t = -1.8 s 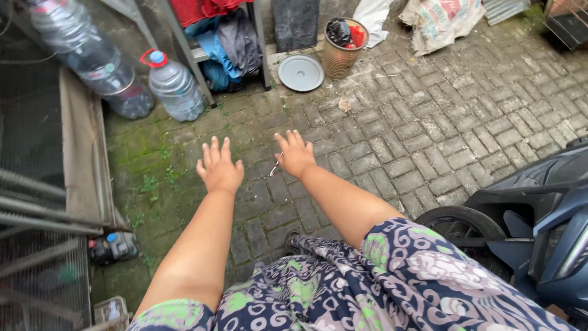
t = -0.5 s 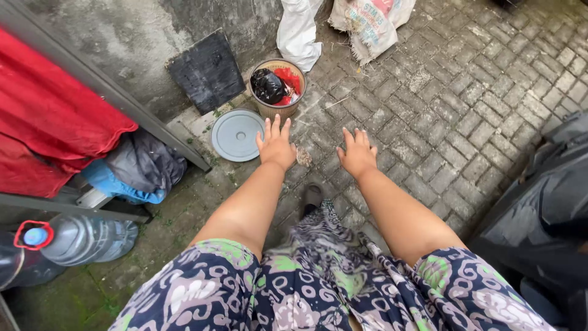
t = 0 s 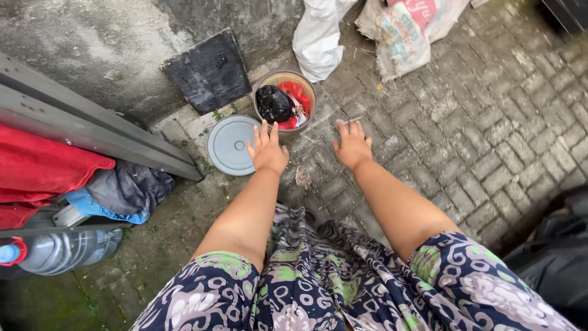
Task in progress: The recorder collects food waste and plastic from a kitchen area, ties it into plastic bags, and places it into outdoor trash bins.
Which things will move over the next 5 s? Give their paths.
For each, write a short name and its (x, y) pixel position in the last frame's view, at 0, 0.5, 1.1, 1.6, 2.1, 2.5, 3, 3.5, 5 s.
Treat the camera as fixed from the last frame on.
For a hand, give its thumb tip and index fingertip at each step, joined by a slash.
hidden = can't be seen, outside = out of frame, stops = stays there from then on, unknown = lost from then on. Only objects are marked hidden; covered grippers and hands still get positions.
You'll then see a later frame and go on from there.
small black plastic bag: (274, 104) (274, 104) (279, 102) (288, 107) (298, 109) (300, 115) (292, 113) (295, 115) (289, 98)
red plastic bag: (295, 103) (295, 103) (295, 103) (293, 98) (281, 107) (284, 108) stops
left hand: (284, 148)/(275, 121) (276, 93)/(267, 70) (276, 104)/(261, 92) (290, 107)/(267, 98) (305, 117)/(295, 108) (305, 122)/(297, 113) (301, 124)/(299, 120) (303, 128)/(289, 120) (302, 105)/(298, 98)
right hand: (334, 142)/(340, 122) (308, 89)/(312, 71) (294, 102)/(291, 94) (305, 113)/(303, 112) (311, 112)/(312, 97) (306, 105)/(305, 97) (300, 111)/(292, 108) (299, 122)/(300, 115) (304, 97)/(302, 93)

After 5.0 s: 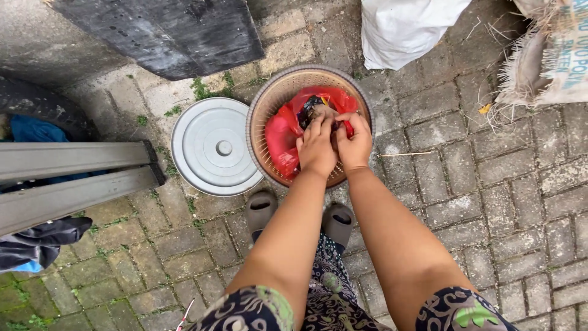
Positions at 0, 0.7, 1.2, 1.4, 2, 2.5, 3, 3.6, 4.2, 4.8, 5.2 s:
small black plastic bag: (311, 111) (317, 136) stops
red plastic bag: (303, 124) (320, 124) (326, 125) (322, 140) stops
left hand: (333, 136)/(329, 118) (301, 154)/(301, 128) (299, 142)/(293, 107) (312, 157)/(314, 130) outside outside outside outside outside outside outside
right hand: (343, 127)/(339, 119) (354, 130)/(343, 114) (350, 143)/(348, 109) (357, 162)/(358, 121) (269, 276)/(244, 220) outside outside outside outside outside outside

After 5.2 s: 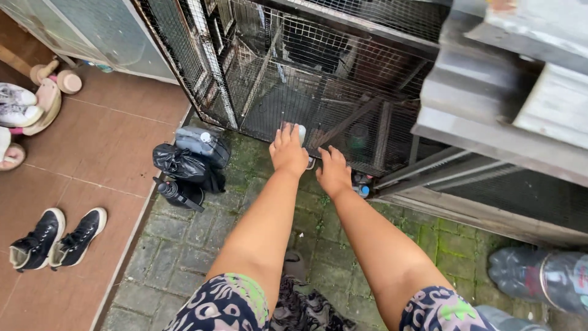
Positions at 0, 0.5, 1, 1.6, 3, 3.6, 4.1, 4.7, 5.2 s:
pink long-handled dustpan: (303, 154) (295, 142) (287, 167) (323, 234) outside outside outside outside outside
left hand: (304, 150)/(295, 125) (304, 151)/(294, 145) (288, 180)/(298, 202) (314, 311)/(314, 322) outside outside outside outside outside
right hand: (319, 171)/(321, 148) (311, 157)/(312, 138) (300, 195)/(301, 183) (334, 302)/(345, 283) outside outside outside outside outside

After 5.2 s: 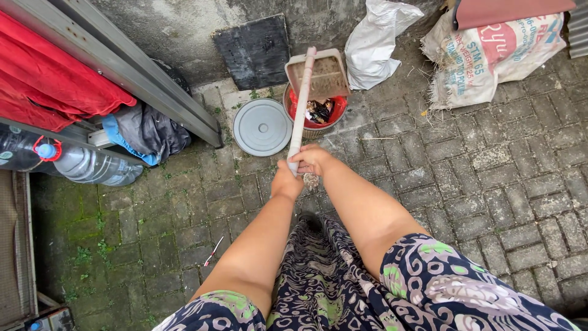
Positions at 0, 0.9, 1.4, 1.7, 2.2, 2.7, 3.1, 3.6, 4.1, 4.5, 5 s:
pink long-handled dustpan: (317, 75) (305, 82) (307, 77) (302, 79) (305, 77) (308, 73) (310, 70) (245, 98) (159, 231) outside outside
left hand: (298, 177)/(285, 165) (289, 183)/(275, 173) (287, 184)/(274, 172) (283, 185)/(270, 173) (281, 186)/(269, 174) (277, 186)/(267, 174) (288, 181)/(276, 172) (252, 179)/(252, 181) (146, 303)/(148, 305) outside outside
right hand: (291, 158)/(295, 150) (286, 160)/(292, 154) (286, 161)/(292, 155) (286, 160)/(291, 154) (286, 160)/(292, 153) (286, 156)/(291, 149) (280, 152)/(283, 148) (244, 162)/(254, 151) (148, 277)/(152, 266) outside outside

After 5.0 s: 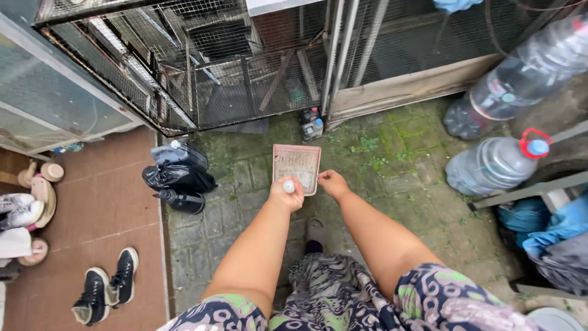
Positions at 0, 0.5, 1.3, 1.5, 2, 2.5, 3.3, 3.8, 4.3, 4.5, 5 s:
pink long-handled dustpan: (296, 168) (264, 143) (263, 128) (264, 129) (265, 138) (265, 138) hidden hidden hidden hidden hidden
left hand: (289, 175)/(291, 178) (257, 137)/(259, 139) (256, 111)/(259, 113) (254, 110)/(260, 115) (305, 110)/(299, 116) (426, 215)/(421, 196) outside outside outside outside outside
right hand: (317, 180)/(318, 178) (290, 148)/(291, 145) (265, 114)/(269, 113) (266, 116)/(270, 115) (307, 120)/(318, 120) (426, 254)/(438, 260) outside outside outside outside outside

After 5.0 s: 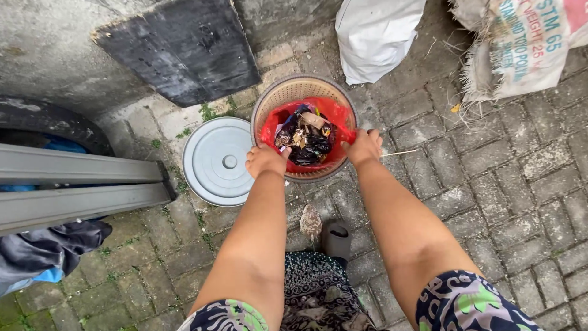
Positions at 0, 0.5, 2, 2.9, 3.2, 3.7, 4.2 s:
small black plastic bag: (307, 138) (307, 138) (307, 138) (307, 138) (315, 105) (323, 95) (330, 102)
red plastic bag: (308, 136) (302, 138) (306, 133) (305, 130) (305, 128) (306, 118) (314, 122)
left hand: (289, 151)/(260, 149) (301, 141)/(294, 136) (314, 125)/(311, 124) (310, 133)/(306, 129) (312, 122)/(305, 123) (313, 117)/(306, 119) (307, 134)/(302, 141)
right hand: (342, 145)/(356, 132) (320, 135)/(324, 134) (309, 135)/(324, 125) (314, 121)/(312, 119) (314, 112)/(314, 113) (318, 104)/(321, 104) (339, 111)/(341, 113)

